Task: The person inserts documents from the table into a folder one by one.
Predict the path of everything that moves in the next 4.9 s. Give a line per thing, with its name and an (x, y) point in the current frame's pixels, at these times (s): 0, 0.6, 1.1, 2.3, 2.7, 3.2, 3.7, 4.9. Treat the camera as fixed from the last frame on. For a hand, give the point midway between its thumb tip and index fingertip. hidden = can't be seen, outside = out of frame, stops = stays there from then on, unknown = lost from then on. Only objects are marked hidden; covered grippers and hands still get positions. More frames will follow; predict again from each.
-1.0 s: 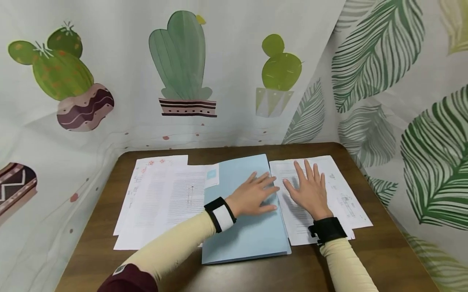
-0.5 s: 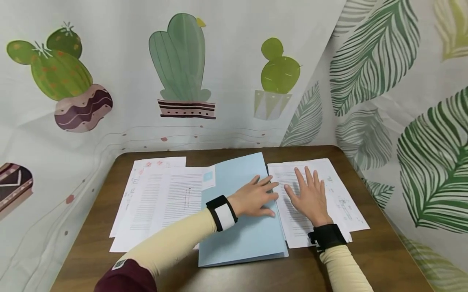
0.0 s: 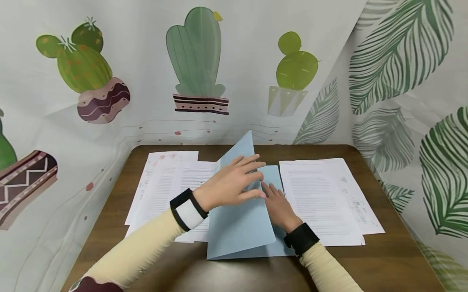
light blue folder with metal clip: (245, 206) (226, 206) (211, 209) stops
left hand: (259, 189) (186, 178) (155, 189) (204, 210) (207, 211) unknown

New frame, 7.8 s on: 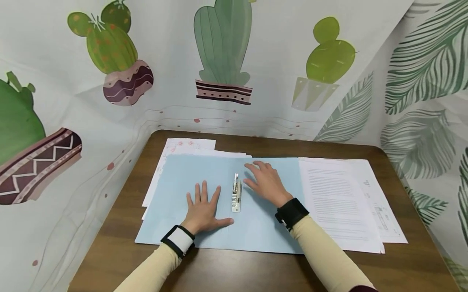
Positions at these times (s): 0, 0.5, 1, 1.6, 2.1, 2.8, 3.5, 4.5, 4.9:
right hand: (242, 173) (267, 196) (269, 201) (269, 201) (271, 199) (328, 178) (349, 194) (357, 193) (364, 197)

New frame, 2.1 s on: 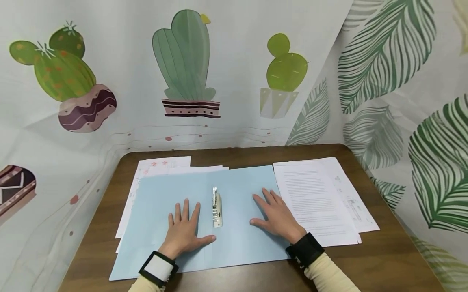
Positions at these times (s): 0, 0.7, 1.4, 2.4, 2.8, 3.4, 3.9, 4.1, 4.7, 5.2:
printed text document: (316, 204) (316, 204) (316, 204) (316, 204) (315, 204) (321, 199) (330, 180) (329, 174) (298, 188) (274, 199)
right hand: (250, 207) (301, 179) (322, 192) (329, 189) (335, 193) (343, 185) (361, 171) (357, 168) (322, 178) (295, 186)

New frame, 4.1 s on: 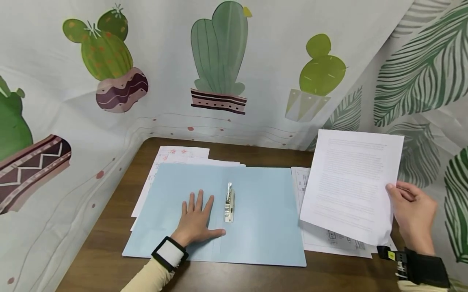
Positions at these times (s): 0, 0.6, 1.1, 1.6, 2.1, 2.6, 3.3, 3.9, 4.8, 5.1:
printed text document: (352, 186) (316, 195) (290, 203) (275, 205) (269, 207) (266, 208) (263, 209) stops
right hand: (385, 184) (344, 188) (315, 193) (299, 195) (292, 196) (288, 197) (286, 199) stops

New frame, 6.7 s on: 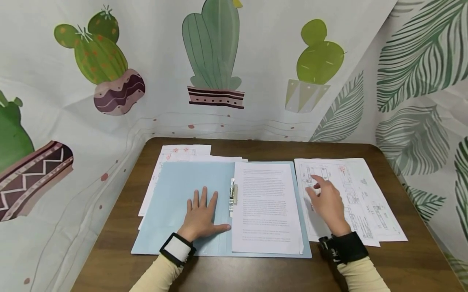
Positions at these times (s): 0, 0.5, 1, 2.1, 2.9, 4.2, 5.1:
technical drawing sheet with red stamp: (334, 201) (334, 201) (334, 201) (334, 201) (334, 201) (337, 201) (348, 177)
right hand: (306, 182) (334, 182) (348, 190) (346, 198) (355, 194) (362, 198) (386, 177)

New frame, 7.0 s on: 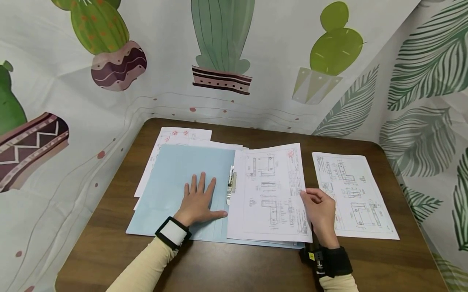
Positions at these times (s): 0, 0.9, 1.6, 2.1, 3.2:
right hand: (299, 191) (291, 192) (290, 194) (289, 195) (286, 194)

